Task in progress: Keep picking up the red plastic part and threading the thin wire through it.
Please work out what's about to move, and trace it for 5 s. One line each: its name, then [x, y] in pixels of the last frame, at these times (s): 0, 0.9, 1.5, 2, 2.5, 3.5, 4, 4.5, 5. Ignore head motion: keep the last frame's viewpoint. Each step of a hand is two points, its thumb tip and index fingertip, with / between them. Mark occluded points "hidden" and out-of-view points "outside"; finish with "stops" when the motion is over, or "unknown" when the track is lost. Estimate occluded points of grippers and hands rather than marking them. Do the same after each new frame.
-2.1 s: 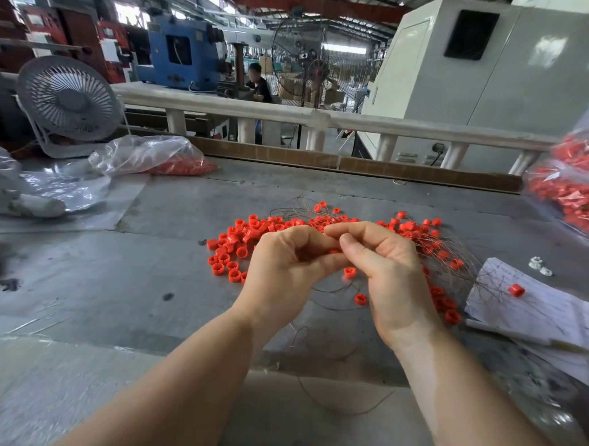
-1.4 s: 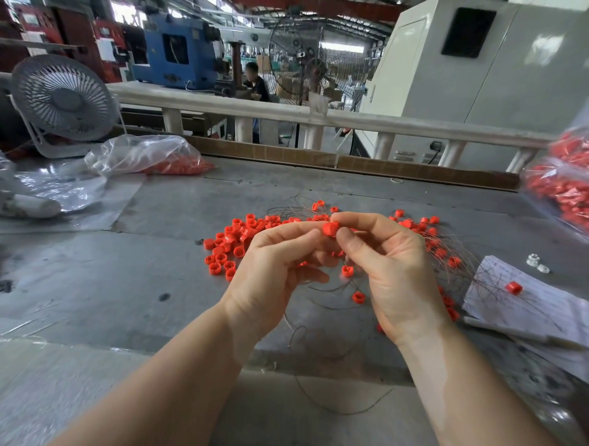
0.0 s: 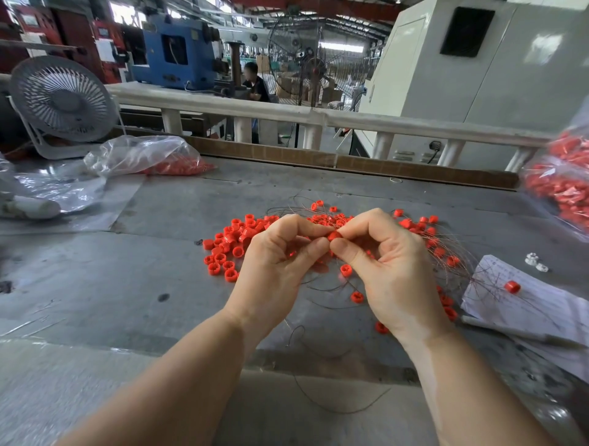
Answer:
small red plastic cap: [334, 236] [320, 231] [326, 235] hidden hidden [319, 237] [331, 239] [333, 240] [343, 242]
thin metal wire: hidden [331, 239] [333, 232] [328, 238] [324, 256] [324, 218] [323, 211] [327, 214] [347, 232]
left hand: [332, 242]/[334, 238] [320, 243]/[321, 217] [327, 247]/[337, 227] [323, 242]/[342, 234] [337, 243]/[351, 241] [319, 219]/[348, 251] [322, 220]/[341, 252] [333, 232]/[340, 257] [341, 252]/[354, 243]
right hand: [325, 238]/[334, 242] [331, 236]/[331, 234] [331, 229]/[329, 230] [327, 238]/[315, 234] [314, 234]/[311, 226] [346, 222]/[320, 223] [340, 236]/[328, 231] [345, 235]/[332, 234] [352, 232]/[340, 230]

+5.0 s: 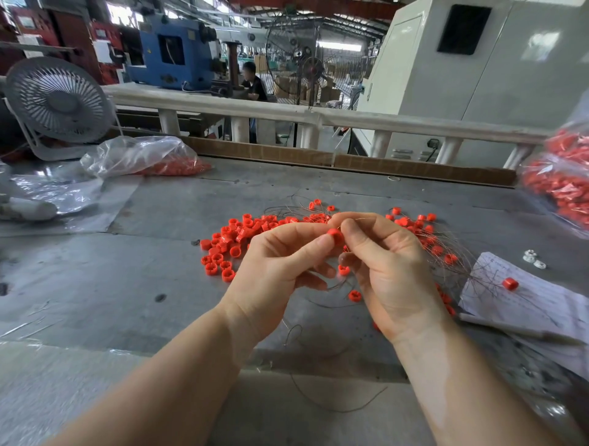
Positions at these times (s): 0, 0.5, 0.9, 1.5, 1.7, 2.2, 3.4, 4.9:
small red plastic cap: [335, 235] [335, 231] [328, 240] [327, 242] [328, 241] [328, 245] hidden [319, 241]
thin metal wire: [339, 225] [345, 223] [336, 189] [327, 199] [329, 195] [325, 226] [309, 242] [331, 230]
left hand: [333, 245]/[346, 236] [336, 243]/[345, 231] [324, 247]/[339, 257] [327, 243]/[341, 265] [325, 239]/[339, 260] [329, 237]/[337, 262] [325, 241]/[327, 251] [330, 246]/[336, 236]
right hand: [343, 225]/[331, 223] [345, 226]/[333, 222] [332, 225]/[328, 236] [328, 227]/[327, 239] [330, 225]/[327, 236] [326, 226]/[325, 237] [314, 236]/[303, 233] [334, 229]/[327, 232]

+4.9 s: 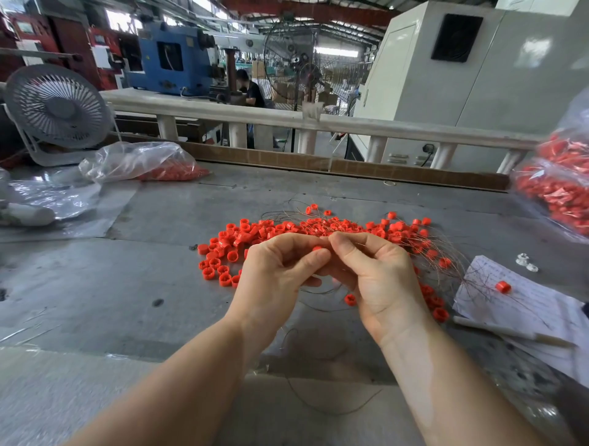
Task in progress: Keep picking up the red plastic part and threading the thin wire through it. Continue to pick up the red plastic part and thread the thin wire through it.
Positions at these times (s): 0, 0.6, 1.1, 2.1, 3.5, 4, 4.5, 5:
thin metal wire: [329, 239] [370, 231] [341, 240] [322, 256] hidden hidden hidden hidden
left hand: [328, 254]/[334, 244] [308, 238]/[317, 240] [309, 244]/[315, 244] [305, 231]/[310, 264] [286, 241]/[285, 238] [281, 254]/[281, 246] [283, 257]/[283, 250] [300, 264]/[296, 257]
right hand: [332, 238]/[325, 240] [392, 215]/[386, 223] [361, 229]/[366, 227] [326, 251]/[319, 245] [404, 263]/[390, 227] [349, 267]/[320, 248] [320, 272]/[283, 251] [322, 276]/[296, 262]

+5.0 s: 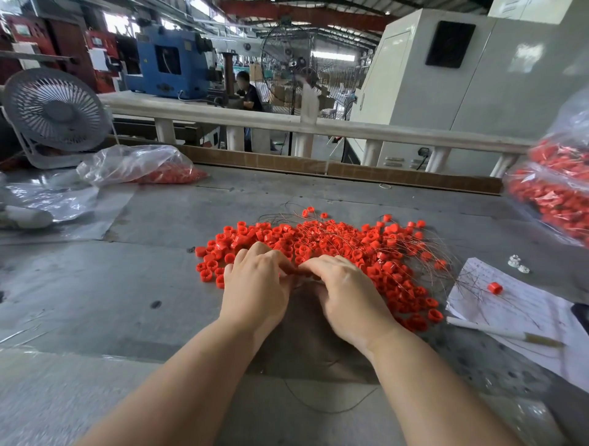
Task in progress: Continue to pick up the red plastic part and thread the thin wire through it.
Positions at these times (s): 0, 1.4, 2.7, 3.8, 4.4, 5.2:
small red plastic cap: hidden [304, 253] [276, 232] [268, 224] [282, 232] [302, 243]
thin metal wire: hidden [320, 253] [315, 239] [316, 286] [282, 309] [281, 314]
left hand: [296, 267]/[292, 260] [307, 254]/[313, 248] [274, 236]/[279, 226] [266, 229]/[271, 216] [310, 252]/[322, 238] [297, 248]/[309, 235]
right hand: [318, 278]/[292, 264] [329, 246]/[326, 249] [360, 228]/[354, 228] [375, 235]/[372, 234] [336, 243]/[320, 226] [336, 239]/[324, 233]

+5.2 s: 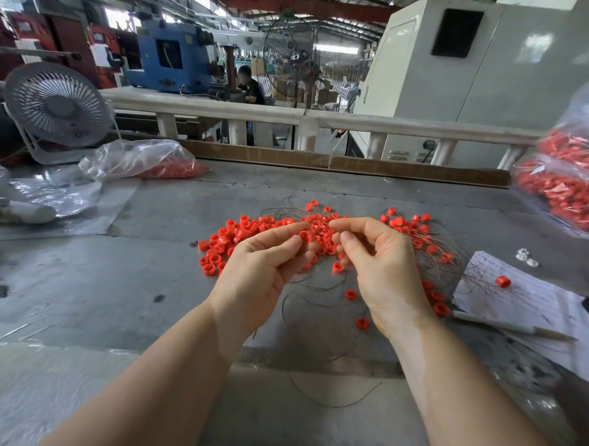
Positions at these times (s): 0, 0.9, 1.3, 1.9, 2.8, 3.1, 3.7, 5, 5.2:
left hand: [299, 242]/[312, 228] [303, 240]/[316, 224] [299, 243]/[307, 223] [296, 231]/[302, 222] [302, 243]/[313, 227] [300, 236]/[313, 225] [303, 243]/[319, 223] [305, 247]/[320, 230] [304, 246]/[319, 230]
right hand: [339, 232]/[327, 225] [342, 232]/[336, 220] [340, 234]/[335, 223] [337, 235]/[334, 228] [331, 236]/[328, 235] [331, 234]/[330, 234] [330, 234]/[328, 230] [327, 238]/[323, 239] [326, 238]/[322, 241]

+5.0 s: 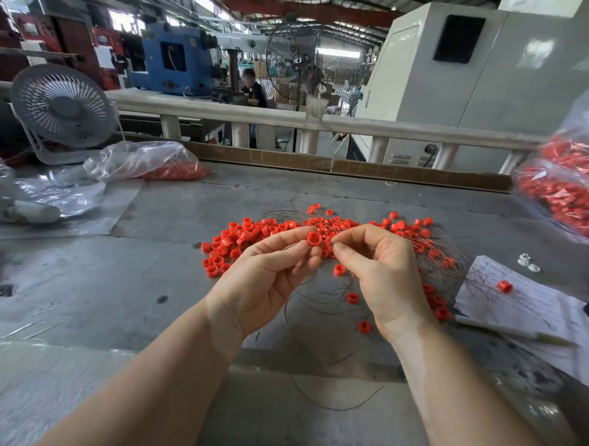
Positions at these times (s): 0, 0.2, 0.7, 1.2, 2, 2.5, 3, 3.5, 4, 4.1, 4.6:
small red plastic cap: [314, 238] [314, 239] [313, 240] [315, 241] [319, 242] [319, 242] [318, 239] [316, 239] [302, 239] stops
thin metal wire: [285, 311] [285, 311] [285, 312] [286, 312] [286, 314] [286, 314] [286, 317] [289, 316] [296, 307] stops
left hand: [309, 250]/[324, 234] [308, 250]/[323, 234] [305, 250]/[321, 235] [308, 255]/[323, 234] [314, 255]/[329, 236] [314, 255]/[328, 237] [313, 250]/[328, 234] [312, 250]/[325, 236] [300, 247]/[307, 234] stops
right hand: [330, 241]/[327, 243] [329, 242]/[326, 245] [331, 242]/[327, 246] [327, 244]/[325, 246] [324, 246]/[321, 247] [324, 247]/[321, 250] [321, 254]/[321, 253] [313, 255]/[317, 256] [349, 257]/[339, 250] [349, 259]/[335, 250] [351, 264]/[367, 277]

